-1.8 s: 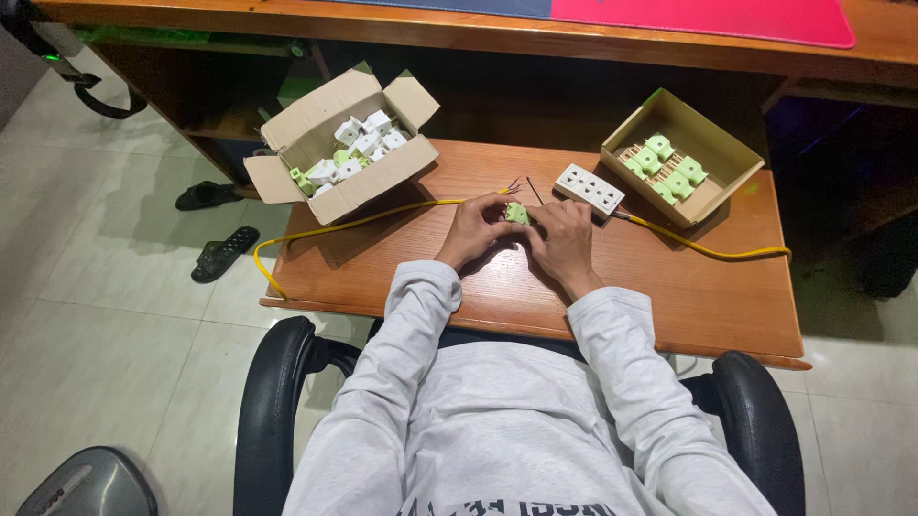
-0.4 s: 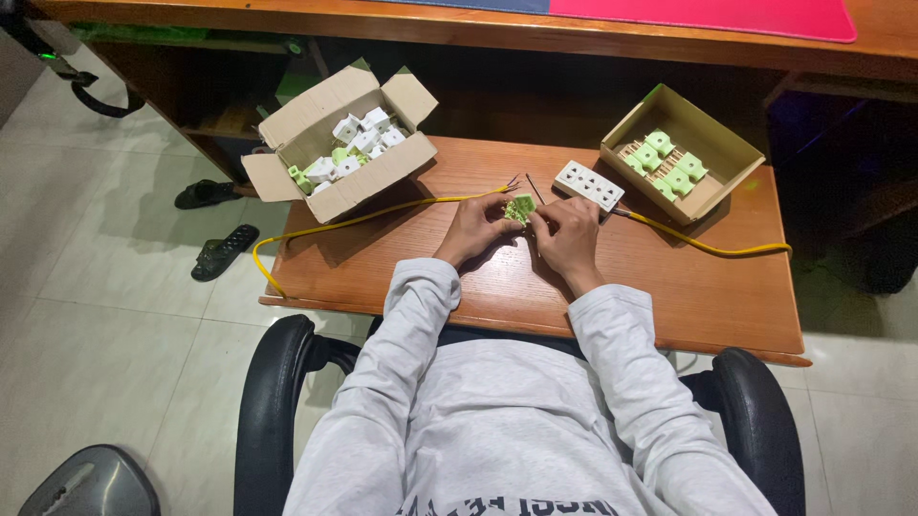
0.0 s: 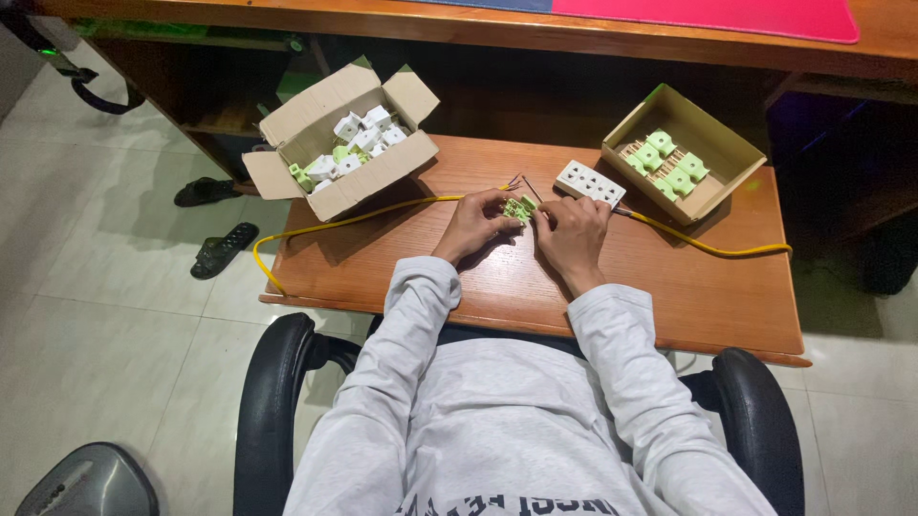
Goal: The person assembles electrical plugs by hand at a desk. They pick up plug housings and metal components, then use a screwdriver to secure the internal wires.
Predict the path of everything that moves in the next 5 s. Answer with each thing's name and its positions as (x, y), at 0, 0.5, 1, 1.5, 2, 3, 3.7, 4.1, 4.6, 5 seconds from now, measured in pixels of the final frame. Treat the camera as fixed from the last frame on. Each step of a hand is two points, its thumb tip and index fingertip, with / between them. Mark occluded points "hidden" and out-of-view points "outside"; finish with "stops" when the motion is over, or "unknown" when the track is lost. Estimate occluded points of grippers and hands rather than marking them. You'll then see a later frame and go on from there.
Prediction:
green plug housing half: (525, 208) (520, 223) (524, 234) (523, 237) (526, 214) stops
green plug housing half: (512, 209) hidden hidden hidden hidden hidden (503, 224) stops
left hand: (525, 225)/(522, 197) (530, 235)/(528, 218) (529, 231)/(536, 220) (529, 225)/(533, 226) (525, 223)/(528, 218) (524, 224)/(530, 213) (511, 211)/(517, 203) (504, 199)/(502, 192) (497, 193)/(491, 186) (505, 201)/(500, 190)
right hand: (537, 214)/(540, 211) (519, 217)/(511, 198) (522, 217)/(509, 209) (518, 218)/(514, 207) (525, 222)/(527, 216) (529, 216)/(529, 208) (544, 213)/(545, 201) (552, 208)/(553, 194) (542, 206)/(540, 197) (548, 201)/(544, 197)

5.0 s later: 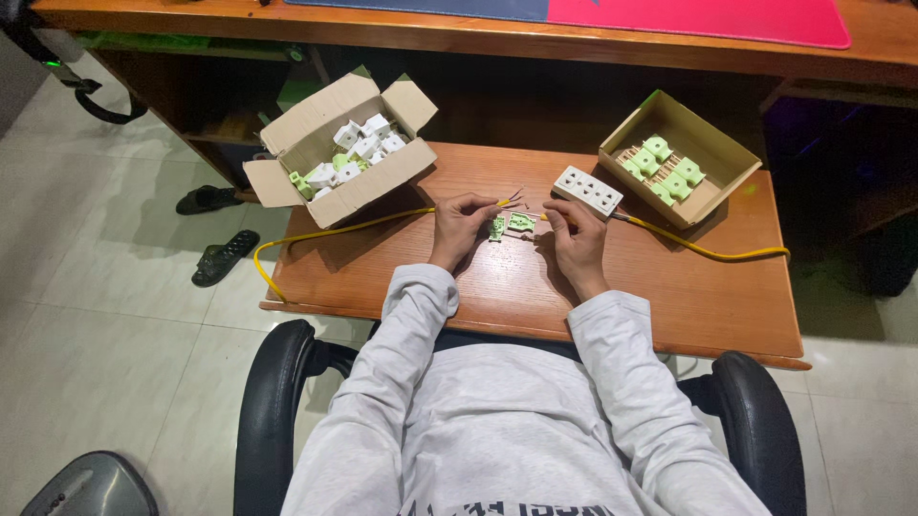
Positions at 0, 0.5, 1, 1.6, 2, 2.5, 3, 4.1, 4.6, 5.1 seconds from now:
yellow and red screwdriver: (542, 216) (543, 217) (542, 219) (541, 215) (543, 218) (542, 217) (543, 217) (540, 217) (540, 217) (562, 207)
right hand: (546, 206)/(542, 202) (560, 203)/(551, 194) (547, 208)/(542, 210) (550, 208)/(541, 208) (554, 204)/(539, 209) (546, 211)/(538, 210) (539, 218)/(539, 209) (536, 220)/(530, 211) (535, 220)/(534, 207) (575, 202)/(568, 195)

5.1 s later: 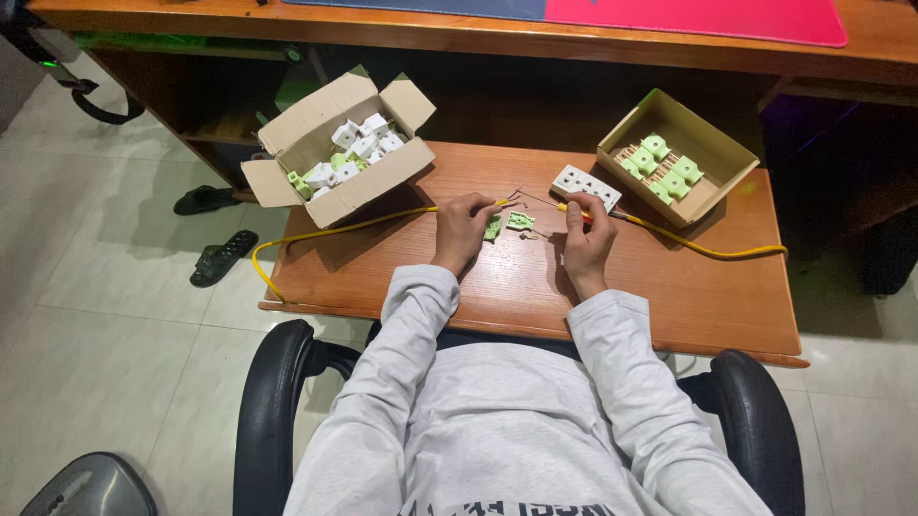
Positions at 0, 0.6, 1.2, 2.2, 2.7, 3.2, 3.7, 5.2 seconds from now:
left hand: (501, 206)/(496, 199) (521, 204)/(523, 202) (530, 237)/(533, 233) (533, 227)/(531, 225) (524, 220)/(523, 216) (509, 199)/(507, 198) (509, 203)/(510, 198) (513, 218)/(516, 215)

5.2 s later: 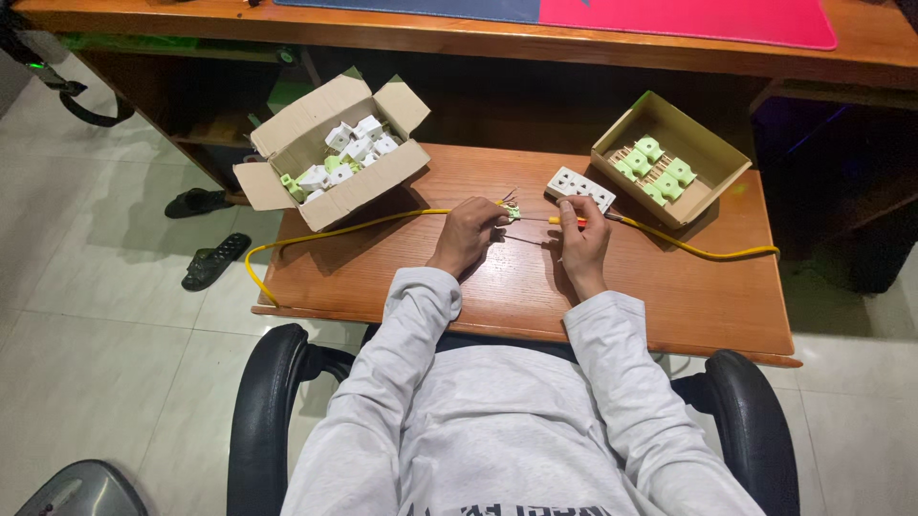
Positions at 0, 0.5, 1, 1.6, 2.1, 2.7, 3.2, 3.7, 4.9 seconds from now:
left hand: (508, 218)/(510, 216) (504, 217)/(508, 217) (499, 217)/(504, 218) (507, 213)/(509, 204) (502, 212)/(505, 201) (495, 207)/(494, 191) stops
right hand: (570, 200)/(564, 199) (559, 202)/(550, 213) (556, 207)/(552, 204) (569, 197)/(563, 198) (566, 198)/(559, 195) (547, 210)/(548, 196) (557, 205)/(545, 208) (550, 211)/(543, 199) (543, 214)/(544, 204)

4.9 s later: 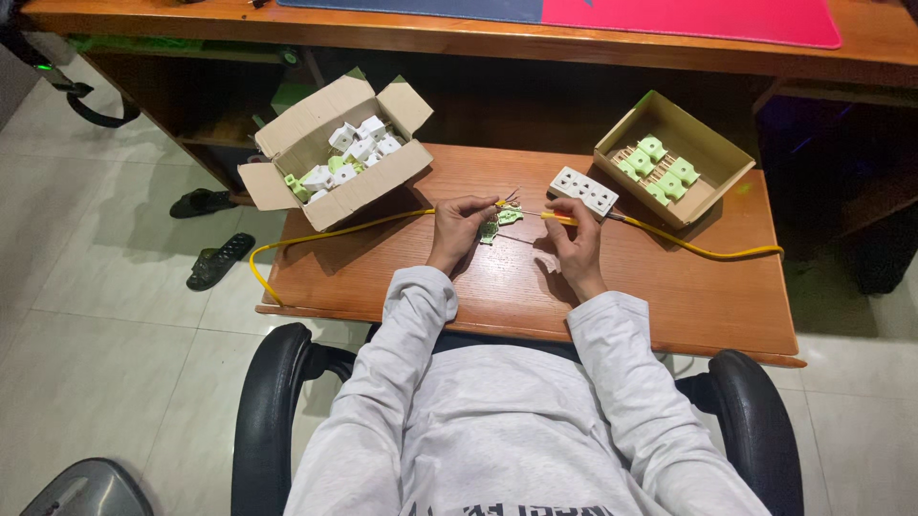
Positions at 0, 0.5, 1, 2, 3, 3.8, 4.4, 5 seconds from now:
left hand: (499, 208)/(498, 193) (498, 208)/(498, 193) (494, 203)/(488, 192) (493, 202)/(487, 193) (495, 203)/(488, 193) (500, 204)/(497, 191) (525, 215)/(526, 198) (513, 210)/(522, 204)

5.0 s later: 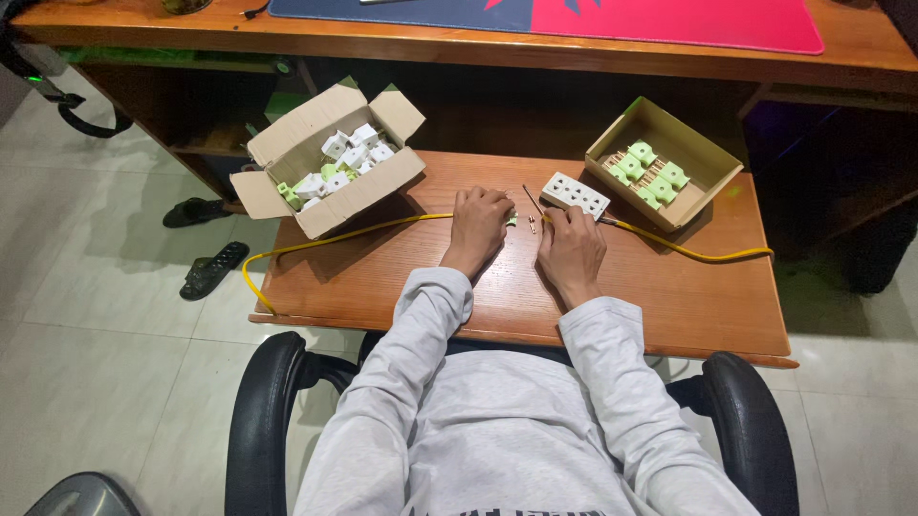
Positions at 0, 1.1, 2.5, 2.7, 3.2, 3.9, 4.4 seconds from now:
left hand: (506, 214)/(514, 209) (508, 216)/(502, 211) (513, 210)/(501, 195) (511, 209)/(502, 195) (517, 217)/(509, 204) (504, 206)/(491, 192) (527, 227)/(518, 215)
right hand: (546, 226)/(545, 215) (551, 220)/(553, 203) (554, 213)/(544, 218) (557, 212)/(548, 216) (549, 214)/(560, 201) (552, 219)/(557, 208) (516, 233)/(517, 226)

